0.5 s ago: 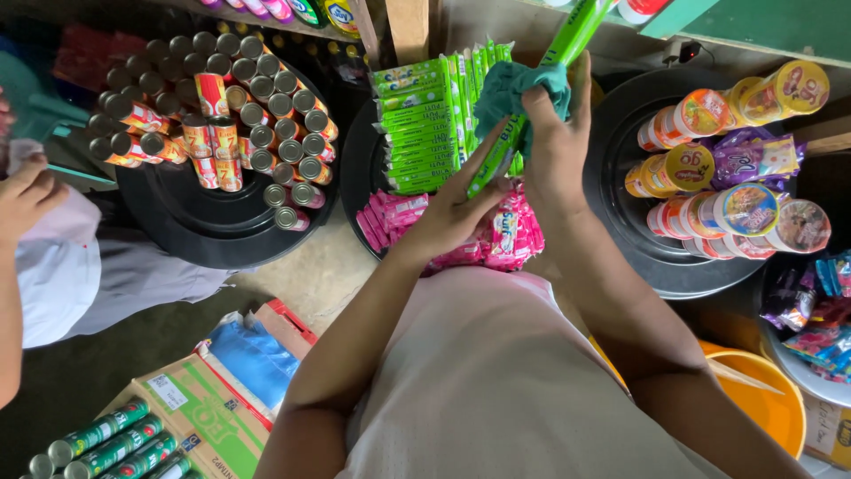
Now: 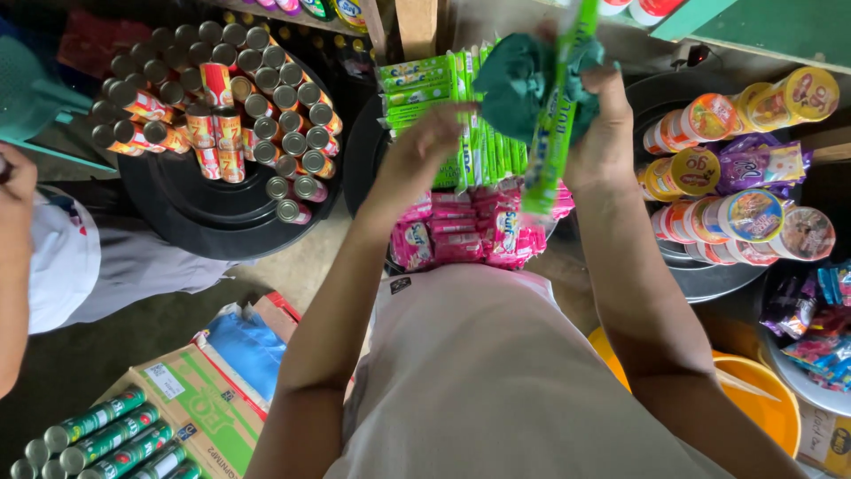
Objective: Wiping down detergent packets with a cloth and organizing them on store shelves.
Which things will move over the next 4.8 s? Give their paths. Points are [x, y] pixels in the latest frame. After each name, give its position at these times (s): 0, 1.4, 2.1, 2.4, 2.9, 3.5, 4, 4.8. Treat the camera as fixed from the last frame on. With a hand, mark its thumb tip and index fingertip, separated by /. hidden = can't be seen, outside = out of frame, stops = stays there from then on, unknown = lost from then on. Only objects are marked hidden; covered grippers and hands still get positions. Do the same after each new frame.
long green Surf detergent packet: [561, 106] [432, 75] [421, 113] [463, 113] [460, 107] [458, 123] [464, 135] [464, 154]
teal cleaning cloth: [521, 88] [499, 213] [492, 144] [429, 182] [439, 179] [460, 153] [483, 108] [545, 135]
left hand: [461, 140]/[473, 111] [372, 71]/[438, 37] [395, 95]/[443, 75] [435, 106]/[473, 83] [410, 104]/[459, 80] [388, 115]/[445, 97] [403, 118]/[464, 107] [427, 144]/[467, 117]
right hand: [590, 72]/[570, 28] [523, 176]/[458, 164] [480, 173]/[496, 93] [404, 250]/[377, 212] [406, 247]/[389, 188] [411, 214]/[424, 144] [436, 162]/[451, 88] [598, 89]/[561, 89]

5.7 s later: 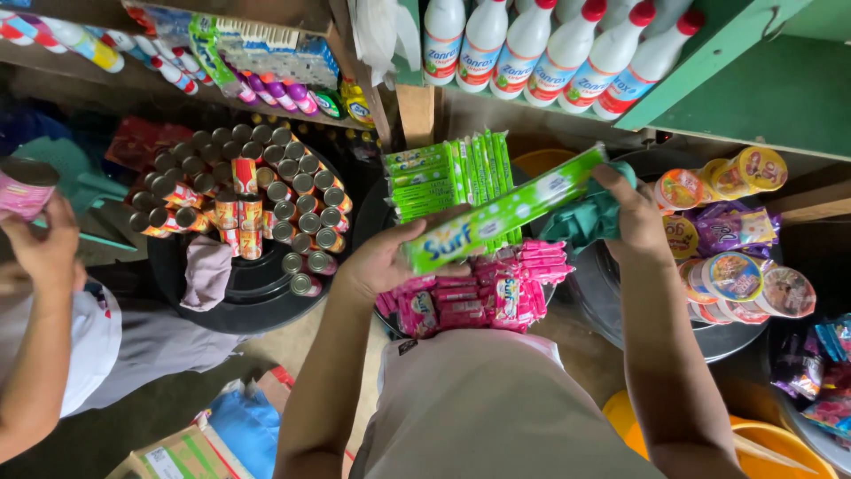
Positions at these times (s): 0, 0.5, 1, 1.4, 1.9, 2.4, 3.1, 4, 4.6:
long green Surf detergent packet: [507, 212] [510, 231] [575, 89] outside outside outside outside outside hidden
teal cleaning cloth: [588, 213] [577, 294] [545, 232] [565, 174] [570, 127] outside outside outside [515, 222]
left hand: [421, 226]/[468, 216] [479, 213]/[493, 186] [626, 82]/outside outside outside outside outside [436, 24]/outside [448, 224]/[437, 217]
right hand: [599, 174]/[587, 169] [573, 269]/[566, 253] [549, 203]/[540, 197] [569, 142]/[572, 118] [552, 85]/[585, 41] outside outside outside [549, 184]/[518, 200]

